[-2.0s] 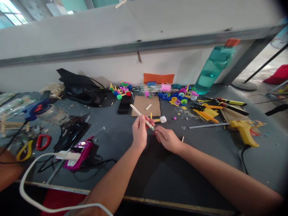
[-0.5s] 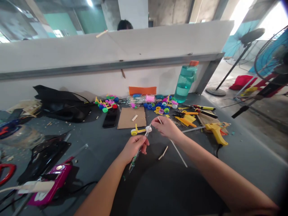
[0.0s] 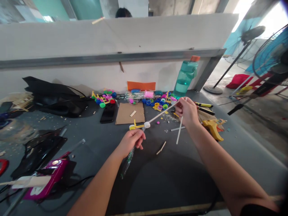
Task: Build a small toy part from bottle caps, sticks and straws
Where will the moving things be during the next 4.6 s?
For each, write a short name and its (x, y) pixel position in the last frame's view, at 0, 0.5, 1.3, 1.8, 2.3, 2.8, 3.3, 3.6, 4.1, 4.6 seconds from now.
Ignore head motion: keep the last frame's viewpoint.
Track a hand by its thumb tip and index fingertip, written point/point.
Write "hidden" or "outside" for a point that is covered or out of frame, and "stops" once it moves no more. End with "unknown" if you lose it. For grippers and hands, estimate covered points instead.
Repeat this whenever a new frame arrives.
long wooden chopstick: (180, 125) (144, 141) (151, 128) (166, 143) (150, 135) (146, 139) (151, 129) (150, 133) (166, 147) (166, 146)
long wooden chopstick: (164, 112) (151, 125) stops
clear plastic chopstick wrapper: (128, 161) (134, 144) (141, 133) (143, 137) (142, 126) (134, 127) (141, 132) (141, 132) (146, 130) (144, 129)
left hand: (144, 131)/(145, 139) (127, 121)/(128, 124) (140, 127)/(143, 131) (146, 133)/(148, 135) (138, 127)/(143, 133) (138, 128)/(136, 129) (145, 134)/(144, 134) (145, 135)/(145, 132) (142, 135)/(147, 131) (141, 132)/(145, 128)
right hand: (177, 99)/(179, 103) (136, 152)/(141, 148) (144, 135)/(145, 137) (144, 131)/(145, 130) (143, 136)/(141, 138) (143, 139)/(139, 141) (146, 132)/(145, 134) (146, 133)/(144, 135) (144, 128)/(146, 131) (146, 128)/(145, 131)

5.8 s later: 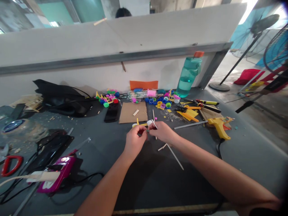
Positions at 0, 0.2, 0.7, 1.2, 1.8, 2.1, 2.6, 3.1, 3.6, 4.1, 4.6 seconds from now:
long wooden chopstick: (168, 146) (171, 146) (169, 145) (161, 117) (204, 117) (202, 115) (167, 138) hidden hidden hidden hidden
long wooden chopstick: (154, 121) (154, 121) (154, 121) (154, 121) (154, 121) (154, 121) (154, 121) (154, 121) (154, 125) (147, 109) (132, 106)
clear plastic chopstick wrapper: (148, 130) (148, 130) (147, 126) (150, 123) hidden hidden hidden hidden hidden hidden hidden
left hand: (146, 131)/(147, 131) (146, 132)/(148, 131) (145, 129)/(146, 129) (144, 128)/(143, 129) (150, 132)/(153, 130) (150, 132)/(153, 131) (149, 132)/(152, 131) (148, 133)/(152, 130) (151, 134)/(151, 138) (152, 135)/(151, 139) (152, 135)/(150, 140)
right hand: (150, 133)/(150, 134) (151, 134)/(151, 133) (148, 128)/(148, 128) (156, 121)/(153, 120) (183, 99)/(182, 98) (192, 99)/(190, 98) (169, 145)/(168, 146) (189, 100)/(191, 100) (153, 129)/(156, 130) (158, 114)/(158, 112) (139, 102)/(139, 102)

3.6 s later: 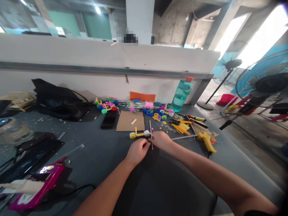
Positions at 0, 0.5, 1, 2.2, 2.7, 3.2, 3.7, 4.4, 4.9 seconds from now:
long wooden chopstick: hidden hidden hidden (167, 142) (164, 145) (164, 145) (164, 145) (165, 167) (156, 162)
long wooden chopstick: (151, 134) (146, 119) (132, 115) (136, 115) stops
left hand: (149, 143)/(148, 147) (150, 144)/(148, 148) (149, 144)/(147, 149) (152, 142)/(150, 142) (143, 135)/(137, 144) (148, 136)/(144, 145) (151, 142)/(150, 144) (161, 149)/(160, 146) (154, 141)/(154, 146)
right hand: (150, 139)/(153, 140) (155, 124)/(155, 123) (138, 112)/(138, 112) (176, 129)/(175, 138) (171, 134)/(171, 142) (171, 134)/(172, 142) (171, 135)/(172, 142) (173, 147)/(174, 154) (169, 146)/(168, 151)

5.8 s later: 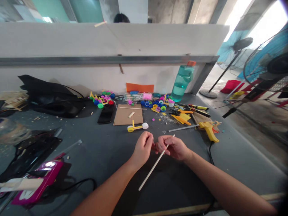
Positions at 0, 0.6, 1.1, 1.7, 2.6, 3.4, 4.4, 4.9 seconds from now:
long wooden chopstick: (157, 163) (156, 167) (156, 158) (156, 151) (162, 131) (155, 130) (140, 152) (140, 152)
left hand: (153, 136)/(153, 141) (158, 141)/(159, 143) (155, 138)/(154, 141) (147, 131)/(148, 138) (149, 134)/(152, 134) (147, 132)/(148, 128) (153, 137)/(152, 143) (152, 136)/(152, 142)
right hand: (165, 142)/(165, 149) (161, 149)/(161, 156) (168, 138)/(170, 143) (169, 135)/(172, 140) (175, 124)/(175, 127) (169, 128)/(166, 127) (184, 109)/(184, 106) (179, 113)/(178, 107)

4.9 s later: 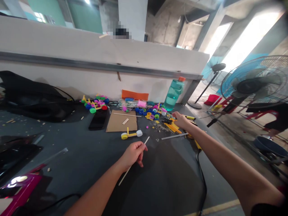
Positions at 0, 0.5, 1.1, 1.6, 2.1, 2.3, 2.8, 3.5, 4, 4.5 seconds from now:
long wooden chopstick: (134, 161) (134, 161) (134, 161) (133, 156) (137, 159) (137, 162) (137, 160) (130, 154) (136, 138) (129, 139)
orange-handled cutting pliers: (172, 124) (172, 125) (155, 148) (157, 158) (157, 158) (157, 158) (157, 158) (153, 149) (158, 145) (154, 144)
left hand: (147, 144)/(147, 150) (147, 144)/(147, 150) (146, 144)/(142, 153) (141, 138)/(140, 141) (151, 146)/(147, 142) (152, 148)/(147, 144) (149, 145)/(146, 144) (136, 135)/(139, 138) (139, 138)/(141, 139) (121, 130)/(118, 128)
right hand: (171, 122)/(171, 116) (174, 129)/(174, 117) (156, 156)/(160, 143) (164, 131)/(150, 131) (166, 135)/(150, 131) (164, 138)/(149, 132) (165, 137)/(150, 132) (150, 157)/(156, 141) (160, 154)/(161, 145) (154, 154)/(149, 148)

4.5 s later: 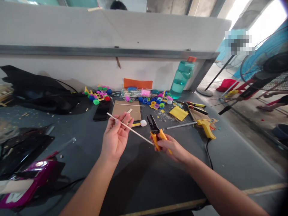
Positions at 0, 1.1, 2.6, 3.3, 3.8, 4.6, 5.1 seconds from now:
long wooden chopstick: (130, 129) (156, 133) (141, 130) (143, 130) (144, 130) stops
orange-handled cutting pliers: (157, 134) (180, 120) (159, 132) (160, 132) (160, 132) (161, 133) (159, 134)
left hand: (121, 119)/(119, 118) (146, 138)/(152, 137) (141, 131)/(141, 131) (142, 131)/(142, 132) (142, 132)/(142, 133) (144, 132)/(144, 134) (145, 133)/(146, 134)
right hand: (157, 143)/(152, 137) (181, 122)/(173, 119) (160, 142)/(158, 130) (161, 142)/(159, 128) (161, 143)/(158, 131) (162, 144)/(159, 134) (161, 144)/(159, 135)

